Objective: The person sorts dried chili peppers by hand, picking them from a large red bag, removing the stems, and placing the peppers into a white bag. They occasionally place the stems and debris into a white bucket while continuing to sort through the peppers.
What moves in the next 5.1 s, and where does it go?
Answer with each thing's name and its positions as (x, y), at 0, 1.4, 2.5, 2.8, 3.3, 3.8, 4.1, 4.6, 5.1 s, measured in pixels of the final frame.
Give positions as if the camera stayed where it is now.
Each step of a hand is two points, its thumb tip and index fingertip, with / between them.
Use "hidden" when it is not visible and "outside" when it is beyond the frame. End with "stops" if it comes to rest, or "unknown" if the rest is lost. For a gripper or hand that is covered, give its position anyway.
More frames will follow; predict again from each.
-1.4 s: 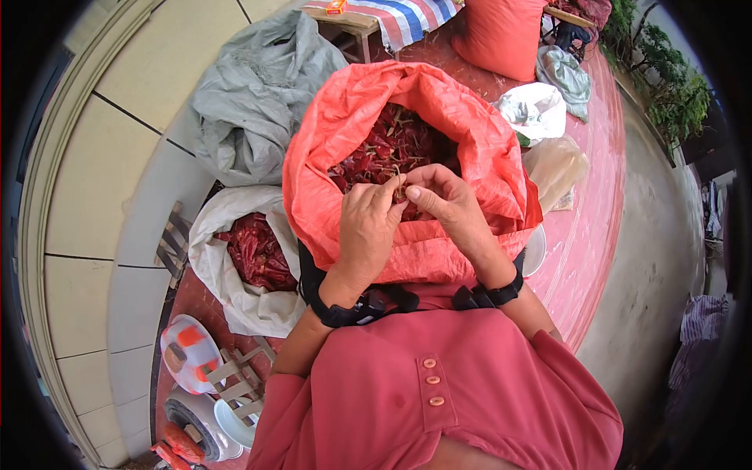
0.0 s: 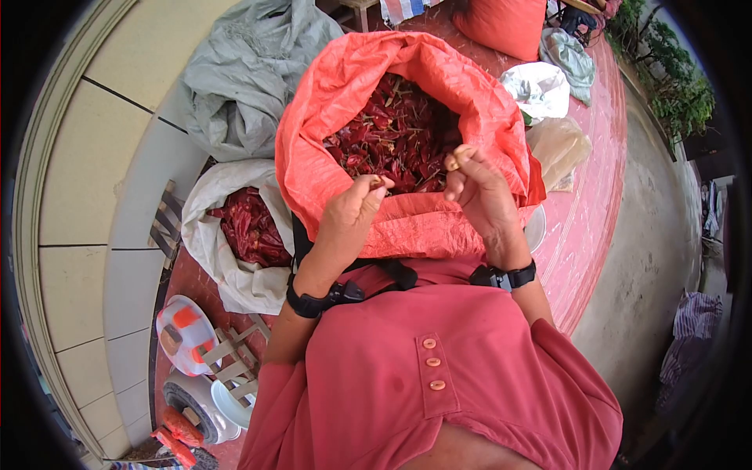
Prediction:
dried red chili pepper: hidden (426, 165) (405, 171) (414, 171) (410, 174) (414, 157) (414, 162) (388, 161) (237, 209)
left hand: (382, 189)/(386, 182) (415, 231)/(408, 227) (416, 175)/(400, 167) (415, 173)/(413, 153) (414, 183)/(405, 182) (415, 164)/(410, 161) (416, 168)/(411, 167) (394, 167)/(395, 153) (244, 210)/(238, 199)
right hand: (465, 156)/(460, 154) (437, 178)/(436, 164) (412, 167)/(409, 156) (418, 163)/(415, 157) (412, 161)/(413, 165) (428, 145)/(423, 145) (429, 152)/(427, 150) (553, 162)/(554, 155) (552, 210)/(550, 199)

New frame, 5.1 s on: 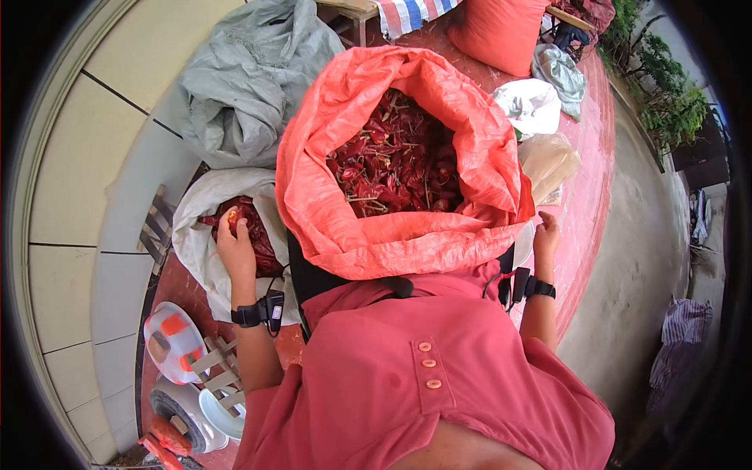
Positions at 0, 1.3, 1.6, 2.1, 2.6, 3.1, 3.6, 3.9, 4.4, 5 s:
dried red chili pepper: hidden (393, 169) (397, 185) (399, 186) (404, 188) (398, 191) (388, 193) (403, 195) (403, 179) (384, 167)
left hand: (241, 220)/(235, 209) (405, 185)/(386, 148) (412, 196)/(393, 158) (408, 191)/(405, 173) (405, 197)/(408, 194) (399, 201)/(403, 198) (387, 189)/(391, 190) (402, 200)/(407, 197) (395, 174)/(404, 175) (384, 166)/(392, 167)
right hand: (541, 225)/(540, 214) (399, 176)/(400, 162) (405, 178)/(409, 176) (414, 174)/(416, 175) (416, 170)/(415, 174) (411, 172)/(409, 176) (406, 199)/(405, 193) (420, 174)/(418, 179) (423, 161)/(421, 168) (533, 143)/(535, 141)

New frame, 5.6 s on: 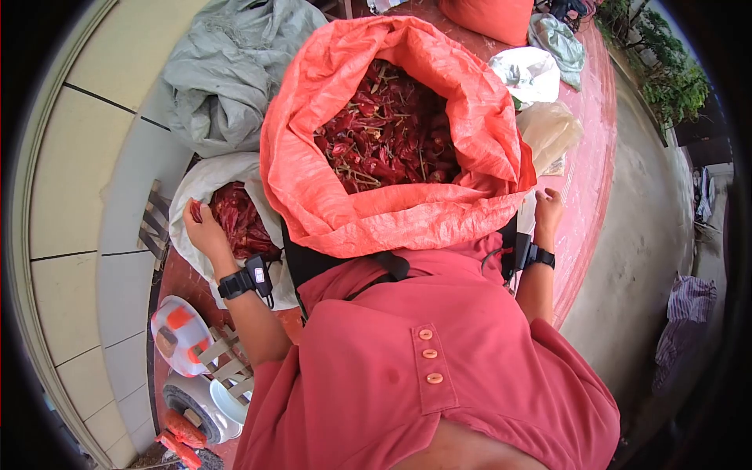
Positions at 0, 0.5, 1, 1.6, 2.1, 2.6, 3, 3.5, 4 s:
dried red chili pepper: hidden hidden (385, 159) (384, 157) (389, 157) (391, 166) (388, 155) (381, 144) (392, 161)
left hand: (203, 204)/(192, 199) (212, 216)/(191, 212) (293, 169)/(294, 155) (395, 157)/(391, 142) (391, 162)/(391, 161) (395, 175)/(385, 181) (389, 157)/(390, 172) (384, 143)/(394, 157) (391, 164)/(396, 180)
right hand: (545, 193)/(549, 191) (404, 164)/(406, 153) (395, 167)/(400, 157) (391, 146)/(386, 133) (394, 152)/(399, 150) (396, 152)/(396, 157) (400, 142)/(399, 147) (394, 139)/(398, 139) (405, 141)/(398, 149)

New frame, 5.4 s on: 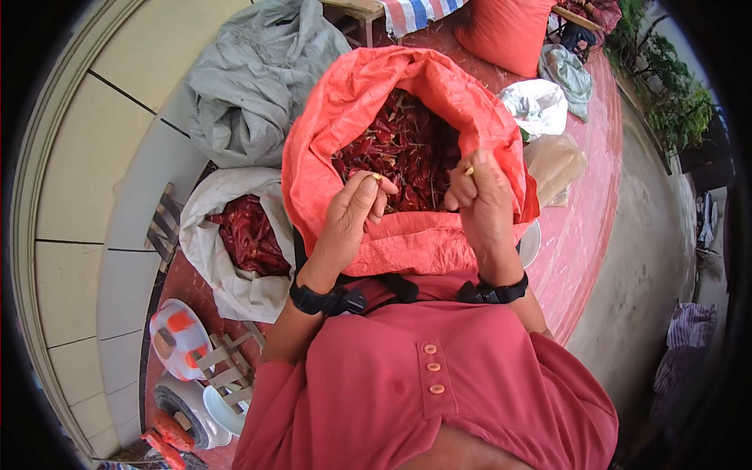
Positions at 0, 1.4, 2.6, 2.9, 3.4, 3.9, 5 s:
dried red chili pepper: hidden (430, 150) (423, 177) (421, 181) (398, 173) (233, 222) hidden
left hand: (374, 181)/(390, 192) (366, 186)/(370, 174) (426, 185)/(416, 184) (417, 190)/(410, 188) (408, 176)/(399, 171) (241, 218)/(232, 214) (417, 159)/(420, 162)
right hand: (482, 152)/(469, 169) (428, 168)/(429, 159) (434, 169)/(432, 173) (432, 172)/(427, 177) (438, 169)/(440, 160) (552, 197)/(557, 190) (436, 161)/(433, 159)

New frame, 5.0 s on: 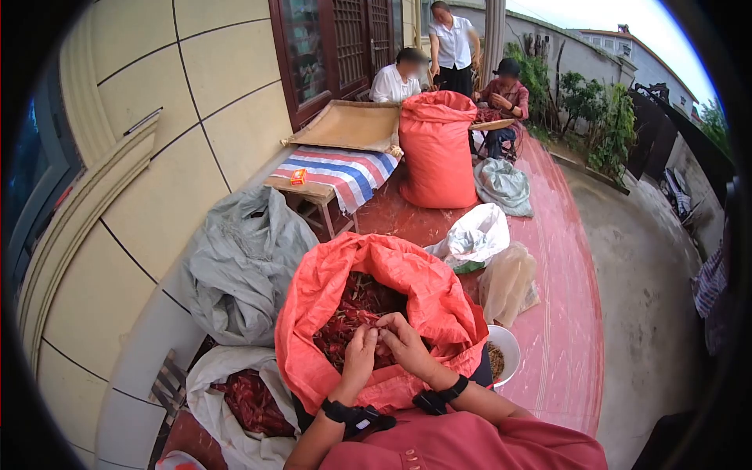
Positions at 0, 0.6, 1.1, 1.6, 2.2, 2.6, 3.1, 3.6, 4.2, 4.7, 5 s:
dried red chili pepper: (376, 330) (367, 316) (373, 325) (375, 330) (370, 341) (373, 344) (378, 349) (358, 322) (376, 321) (383, 332) (384, 336)
left hand: (372, 330)/(376, 330) (368, 321)/(371, 310) (370, 330)/(368, 311) (368, 333)/(373, 325) (364, 338)/(364, 336) (364, 340)/(367, 337) (375, 352)/(377, 345) (351, 328)/(353, 320) (369, 326)/(372, 319) (380, 335)/(381, 326) (382, 339)/(380, 334)
right hand: (383, 329)/(381, 328) (379, 329)/(383, 316) (382, 327)/(379, 322) (386, 326)/(383, 323) (377, 342)/(377, 337) (379, 346)/(383, 342) (381, 348)/(384, 348) (437, 319)/(441, 315) (438, 325)/(437, 315) (395, 335)/(397, 328) (394, 340)/(395, 334)

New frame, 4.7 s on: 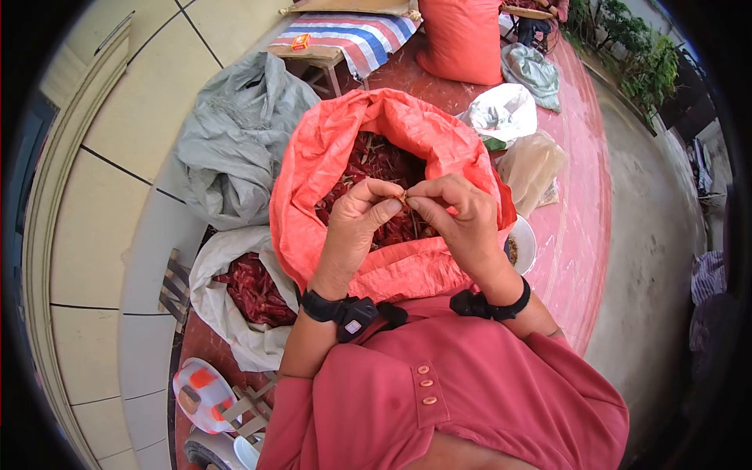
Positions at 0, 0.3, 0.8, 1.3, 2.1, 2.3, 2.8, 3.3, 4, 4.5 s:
dried red chili pepper: (401, 199) (401, 204) (407, 215) (403, 217) (345, 236) (249, 263) hidden hidden hidden hidden
dried red chili pepper: hidden hidden hidden hidden hidden hidden hidden (385, 212) (379, 217) (376, 231)
left hand: (397, 203)/(398, 191) (398, 208)/(396, 202) (398, 219)/(396, 210) (393, 220)/(395, 209) (347, 238)/(342, 225) (252, 264)/(250, 258) (346, 233)/(349, 228) (377, 223)/(366, 202) (390, 220)/(387, 209) (393, 232)/(395, 219)
right hand: (417, 204)/(419, 195) (415, 211)/(417, 203) (419, 212)/(417, 214) (422, 218)/(422, 210) (474, 192)/(477, 189) (534, 201)/(530, 196) (411, 199)/(413, 200) (388, 204)/(385, 206) (385, 211)/(382, 211) (427, 180)/(417, 184)

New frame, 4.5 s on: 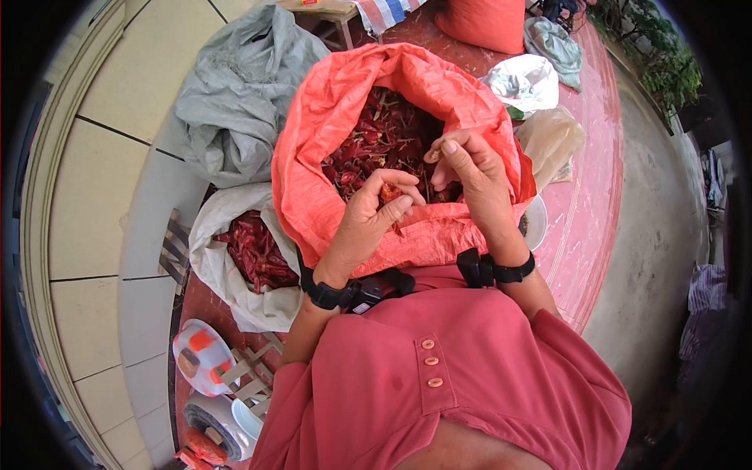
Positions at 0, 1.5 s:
left hand: (408, 197)/(412, 182) (403, 185)/(404, 158)
right hand: (452, 142)/(439, 145) (428, 175)/(427, 165)

